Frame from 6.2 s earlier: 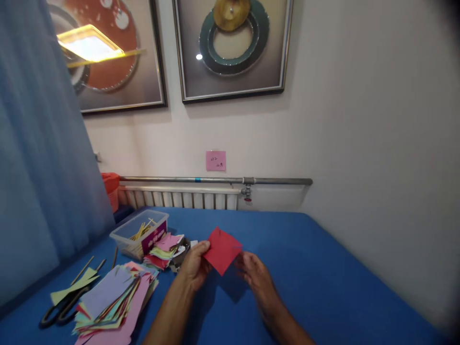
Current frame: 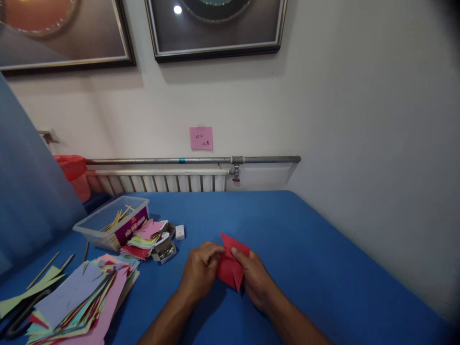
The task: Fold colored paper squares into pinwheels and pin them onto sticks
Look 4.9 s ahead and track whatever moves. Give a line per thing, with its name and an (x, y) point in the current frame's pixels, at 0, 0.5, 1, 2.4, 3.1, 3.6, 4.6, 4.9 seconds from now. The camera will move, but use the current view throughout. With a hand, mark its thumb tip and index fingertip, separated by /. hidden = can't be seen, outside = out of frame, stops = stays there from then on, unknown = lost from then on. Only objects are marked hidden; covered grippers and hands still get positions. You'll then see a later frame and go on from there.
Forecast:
left hand: (216, 254)/(230, 255) (215, 249)/(222, 247) (213, 250)/(226, 249) (222, 251)/(215, 255) (223, 248)/(214, 256) (225, 250)/(215, 256) (223, 254)/(214, 258) (222, 256)/(216, 259)
right hand: (229, 246)/(226, 252) (227, 248)/(222, 251) (229, 245)/(224, 253) (223, 253)/(221, 256) (224, 250)/(220, 254) (223, 252)/(221, 255) (233, 240)/(232, 252) (237, 237)/(230, 253)

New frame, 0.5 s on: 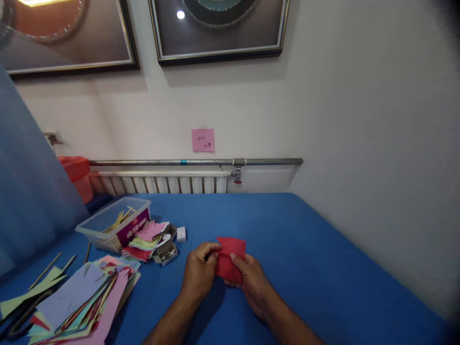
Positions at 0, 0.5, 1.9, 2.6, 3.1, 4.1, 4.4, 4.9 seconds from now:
red paper square: (229, 260) (229, 260) (225, 260) (225, 259) (226, 261) (225, 265) stops
left hand: (216, 252)/(224, 249) (215, 252)/(228, 252) (224, 254)/(216, 258) (224, 251)/(216, 259) (227, 253)/(217, 258) (225, 256)/(216, 261) (224, 259)/(217, 262) (222, 260)/(217, 261)
right hand: (229, 251)/(224, 254) (231, 248)/(226, 256) (225, 255)/(223, 259) (226, 253)/(222, 257) (225, 255)/(223, 257) (235, 243)/(234, 255) (239, 240)/(231, 256) (226, 252)/(225, 252)

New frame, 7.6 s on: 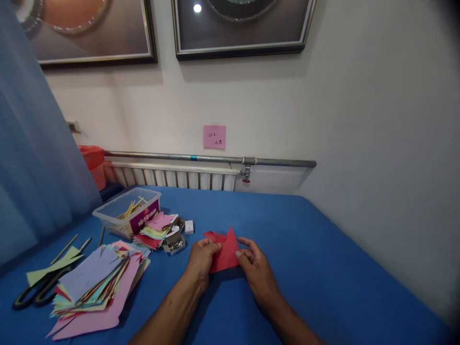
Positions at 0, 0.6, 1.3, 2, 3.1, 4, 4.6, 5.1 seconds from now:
right hand: (235, 250)/(233, 239) (237, 253)/(230, 251) (234, 253)/(232, 260) (232, 252)/(233, 260) (232, 253)/(228, 249) (234, 247)/(232, 250) (239, 242)/(234, 254) (236, 248)/(231, 246)

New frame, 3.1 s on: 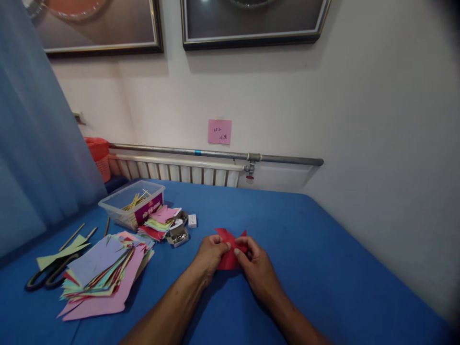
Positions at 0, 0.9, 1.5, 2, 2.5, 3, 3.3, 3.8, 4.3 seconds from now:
right hand: (235, 247)/(231, 243) (238, 242)/(236, 245) (243, 237)/(237, 249) (240, 242)/(235, 241) (237, 243)/(235, 247) (236, 241)/(240, 241) stops

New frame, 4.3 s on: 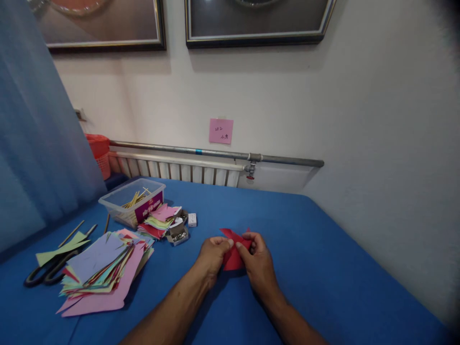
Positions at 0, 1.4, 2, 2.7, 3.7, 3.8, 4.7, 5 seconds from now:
red paper square: (234, 250) (235, 251) (233, 252) (225, 243) (224, 240) (224, 239) (231, 240) (232, 241)
left hand: (238, 240)/(232, 247) (238, 245)/(230, 247) (238, 246)/(236, 248) (227, 234)/(222, 240) (226, 235)/(220, 240) (227, 235)/(220, 241) (237, 241)/(235, 240) (238, 242)/(236, 243)
right hand: (237, 240)/(241, 237) (234, 244)/(232, 244) (237, 239)/(236, 247) (239, 245)/(237, 235) (228, 256)/(221, 248) (228, 252)/(221, 248) (236, 240)/(235, 248) (237, 242)/(237, 248)

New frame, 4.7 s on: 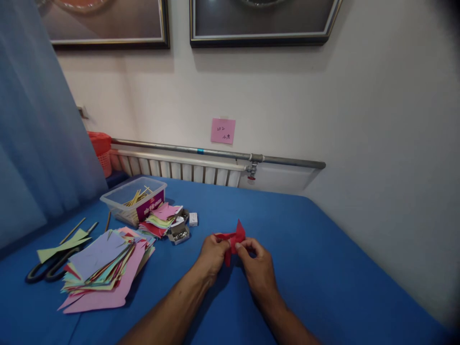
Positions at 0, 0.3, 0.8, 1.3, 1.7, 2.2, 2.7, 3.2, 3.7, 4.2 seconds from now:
left hand: (239, 241)/(237, 241) (240, 242)/(237, 243) (238, 242)/(236, 241) (239, 245)/(239, 243) (237, 244)/(232, 248) (237, 244)/(231, 247) (235, 244)/(230, 248) stops
right hand: (238, 241)/(236, 249) (238, 242)/(239, 248) (237, 242)/(244, 236) (236, 244)/(238, 234) (239, 244)/(242, 234) (237, 244)/(239, 238) (239, 241)/(237, 245) (236, 246)/(233, 243) (235, 247)/(231, 244) (236, 247)/(234, 248)

